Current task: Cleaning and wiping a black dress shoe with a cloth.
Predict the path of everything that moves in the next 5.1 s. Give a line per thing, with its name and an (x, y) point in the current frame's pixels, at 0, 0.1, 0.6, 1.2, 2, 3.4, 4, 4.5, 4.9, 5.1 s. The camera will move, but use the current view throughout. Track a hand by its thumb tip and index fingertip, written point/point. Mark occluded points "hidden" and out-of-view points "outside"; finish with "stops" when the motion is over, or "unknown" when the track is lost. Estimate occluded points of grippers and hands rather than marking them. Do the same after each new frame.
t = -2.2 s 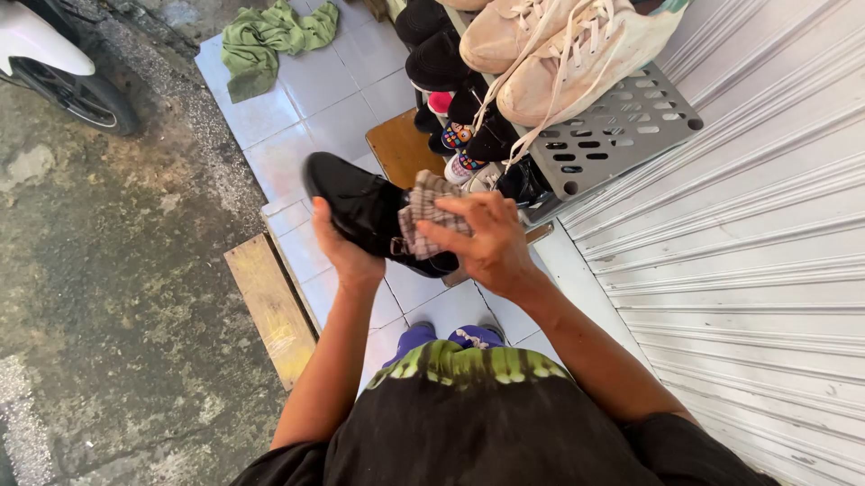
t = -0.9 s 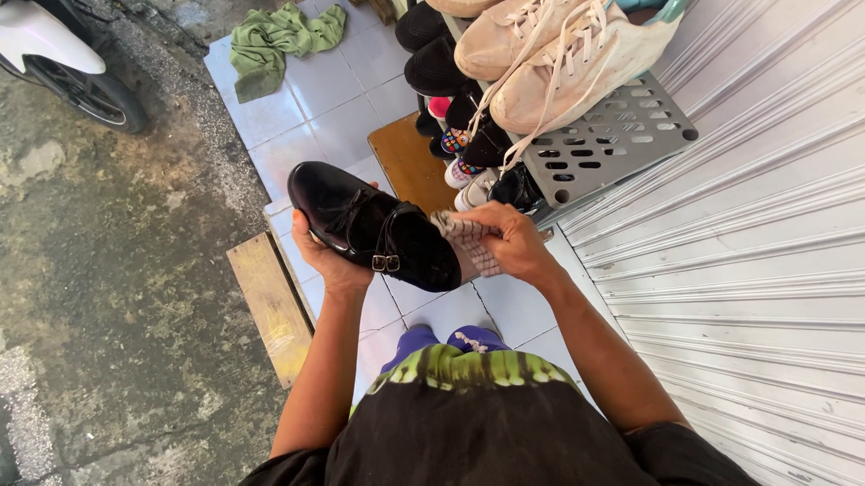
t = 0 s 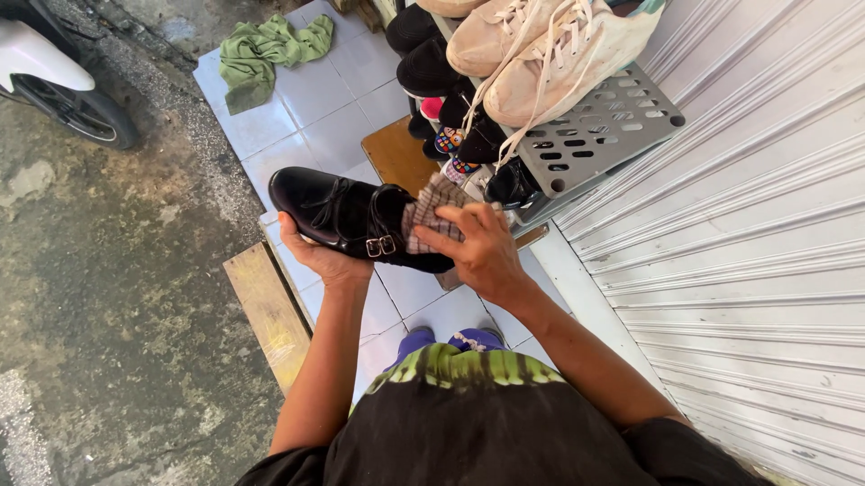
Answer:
black buckled dress shoe: (362, 219) (353, 218) (369, 221) (354, 213) (400, 215) (382, 207) (356, 200) (356, 201) (363, 207) (390, 222)
checkered beige cloth: (435, 212) (446, 223) (434, 222) (436, 240) (486, 232) (459, 210) (448, 228) (472, 239) (423, 261) (441, 246)
left hand: (287, 217)/(318, 186) (283, 217)/(309, 186) (300, 211)/(334, 182) (281, 211)/(310, 178) (347, 190)/(335, 177) (344, 202)/(313, 198) (346, 198)/(324, 188) (320, 196)/(322, 195) (332, 186)/(367, 183) (361, 200)/(405, 201)
right hand: (439, 239)/(419, 229) (452, 246)/(430, 239) (438, 242)/(419, 239) (456, 247)/(437, 248) (469, 252)/(461, 210) (471, 219)/(457, 200) (451, 230)/(441, 196) (468, 232)/(462, 193) (430, 259)/(414, 238) (436, 238)/(425, 223)

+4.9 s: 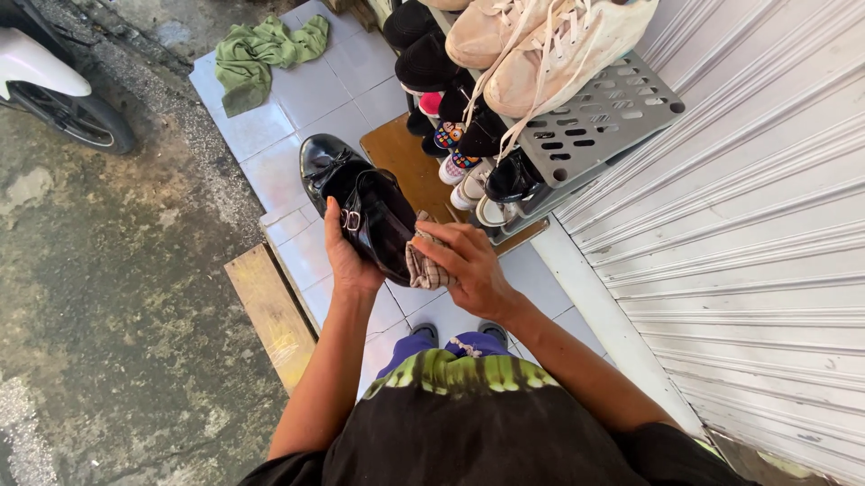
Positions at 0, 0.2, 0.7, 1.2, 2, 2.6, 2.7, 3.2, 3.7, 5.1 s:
black buckled dress shoe: (365, 209) (393, 223) (400, 233) (408, 255) (420, 277) (426, 258) (421, 249) (395, 221) (416, 227) (371, 214)
checkered beige cloth: (426, 261) (443, 245) (451, 223) (461, 207) (434, 208) (473, 171) (468, 180) (435, 218) (452, 229) (424, 225)
left hand: (334, 189)/(368, 185) (363, 202)/(406, 202) (363, 211)/(416, 215) (372, 219)/(429, 239) (431, 247)/(435, 242) (422, 225)/(430, 212) (401, 215)/(407, 211) (370, 212)/(363, 205) (399, 217)/(403, 190) (332, 209)/(380, 193)
right hand: (433, 258)/(417, 239) (438, 238)/(427, 223) (454, 237)/(435, 224) (471, 225)/(452, 202) (444, 217)/(421, 200) (497, 177)/(467, 156) (491, 192)/(478, 168) (457, 228)/(435, 222) (469, 225)/(440, 214) (446, 233)/(425, 215)

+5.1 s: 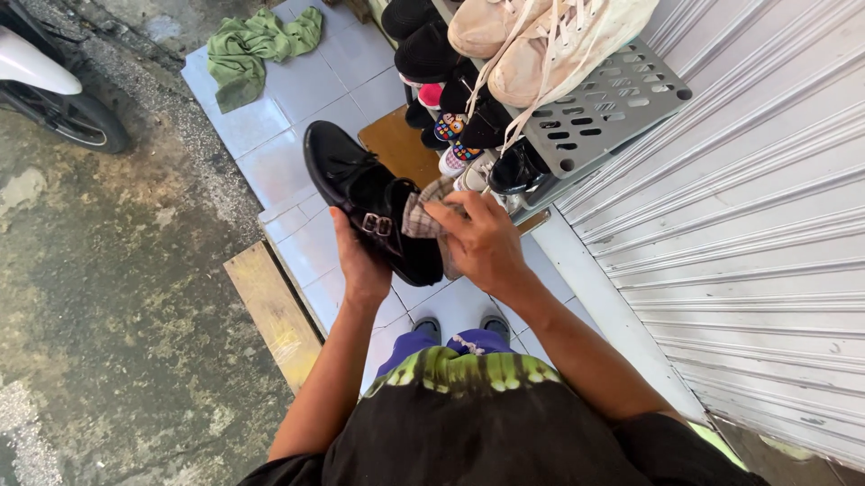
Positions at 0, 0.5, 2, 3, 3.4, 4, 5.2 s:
black buckled dress shoe: (372, 203) (371, 193) (403, 186) (440, 232) (444, 224) (434, 234) (423, 220)
checkered beige cloth: (426, 213) (429, 224) (463, 195) (463, 158) (488, 141) (479, 144) (473, 131)
left hand: (331, 199)/(380, 182) (338, 198)/(369, 176) (392, 196)/(383, 170) (451, 212)/(436, 173) (452, 220)/(446, 181) (432, 219)/(436, 192) (391, 183)/(420, 195)
right hand: (448, 221)/(426, 203) (445, 234)/(423, 221) (487, 196)/(456, 187) (464, 187)/(446, 178) (510, 147)/(476, 135) (500, 159)/(476, 132) (495, 145)/(462, 134)

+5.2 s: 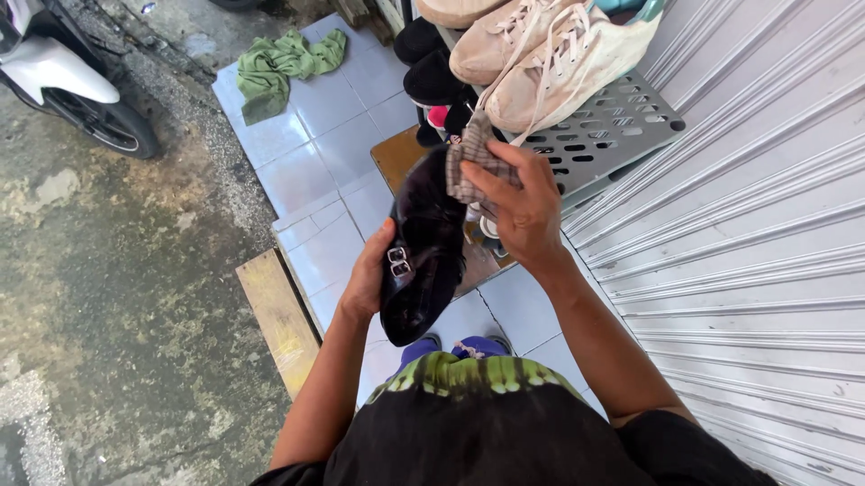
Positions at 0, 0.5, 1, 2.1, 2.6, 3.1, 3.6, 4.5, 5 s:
black buckled dress shoe: (424, 246) (417, 246) (434, 265) (432, 265) (435, 264) (427, 256) (413, 251) (423, 252) (427, 266)
checkered beige cloth: (474, 165) (481, 179) (459, 170) (482, 181) (489, 179) (484, 183) (467, 213) (472, 204) (472, 190)
left hand: (395, 210)/(423, 221) (385, 212)/(409, 227) (418, 226)/(434, 235) (419, 226)/(430, 233) (413, 219)/(434, 238) (398, 225)/(433, 240) (391, 225)/(428, 240) (399, 225)/(417, 230) (410, 231)/(428, 238)
right hand: (495, 178)/(464, 166) (491, 200)/(466, 190) (453, 204)/(430, 191) (501, 194)/(466, 183) (499, 200)/(491, 167) (496, 194)/(487, 161) (488, 223)/(463, 201) (476, 228)/(457, 221) (475, 211)/(455, 205)

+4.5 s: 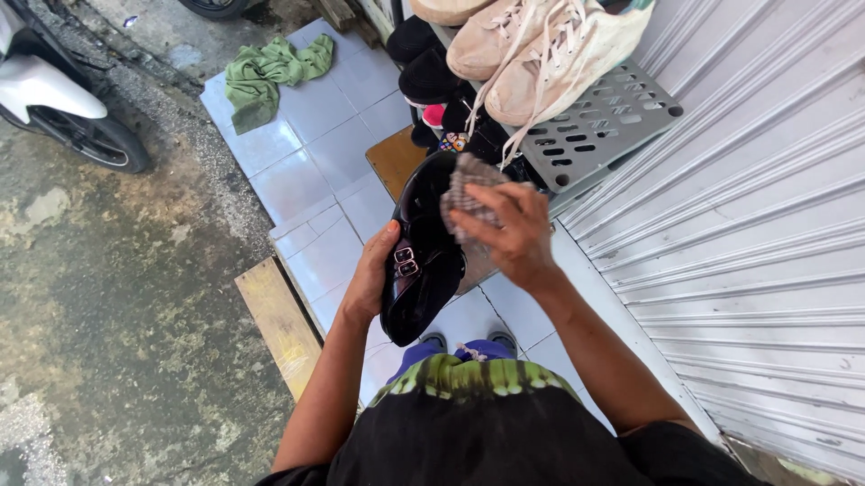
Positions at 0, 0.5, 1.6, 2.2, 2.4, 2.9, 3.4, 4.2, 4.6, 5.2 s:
black buckled dress shoe: (423, 248) (428, 263) (380, 214) (347, 213) (352, 208) (376, 211) (367, 221) (403, 223) (453, 217) (482, 198)
checkered beige cloth: (470, 197) (470, 183) (416, 233) (435, 242) (430, 249) (427, 195) (448, 231) (470, 191) (510, 162) (541, 154)
left hand: (399, 222)/(416, 226) (409, 228)/(427, 234) (373, 211)/(361, 193) (361, 219)/(346, 206) (373, 215)/(361, 204) (409, 244)/(395, 223) (388, 257)/(374, 234) (363, 240)/(300, 193) (433, 236)/(422, 212) (472, 223)/(452, 189)
right hand: (476, 222)/(457, 215) (474, 204)/(454, 200) (424, 249)/(404, 243) (450, 246)/(421, 248) (443, 256)/(416, 259) (425, 223)/(416, 215) (455, 211)/(425, 199) (472, 200)/(447, 195) (516, 164)/(495, 163) (541, 171)/(528, 170)

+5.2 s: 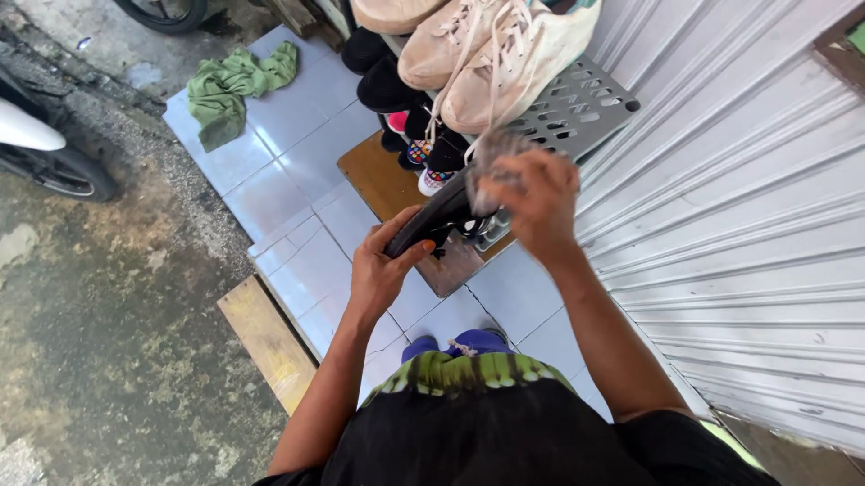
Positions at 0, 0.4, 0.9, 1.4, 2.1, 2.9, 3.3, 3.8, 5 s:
black buckled dress shoe: (443, 216) (431, 216) (450, 209) (445, 210) (440, 216) (451, 206) (431, 202) (414, 194) (374, 178)
checkered beige cloth: (496, 169) (468, 195) (504, 148) (492, 146) (521, 155) (545, 147) (506, 177) (465, 194) (431, 215)
left hand: (434, 243)/(413, 209) (431, 240)/(412, 207) (429, 243)/(409, 210) (426, 243)/(408, 211) (395, 238)/(397, 234) (393, 238)/(415, 253) (379, 240)/(399, 253) (370, 234)/(384, 246) (347, 227)/(365, 230)
right hand: (497, 186)/(486, 185) (461, 220)/(447, 219) (529, 157)/(496, 150) (512, 158)/(483, 147) (534, 155)/(521, 114) (570, 161)/(548, 131) (512, 195)/(497, 179) (464, 233)/(447, 217) (429, 258)/(416, 241)

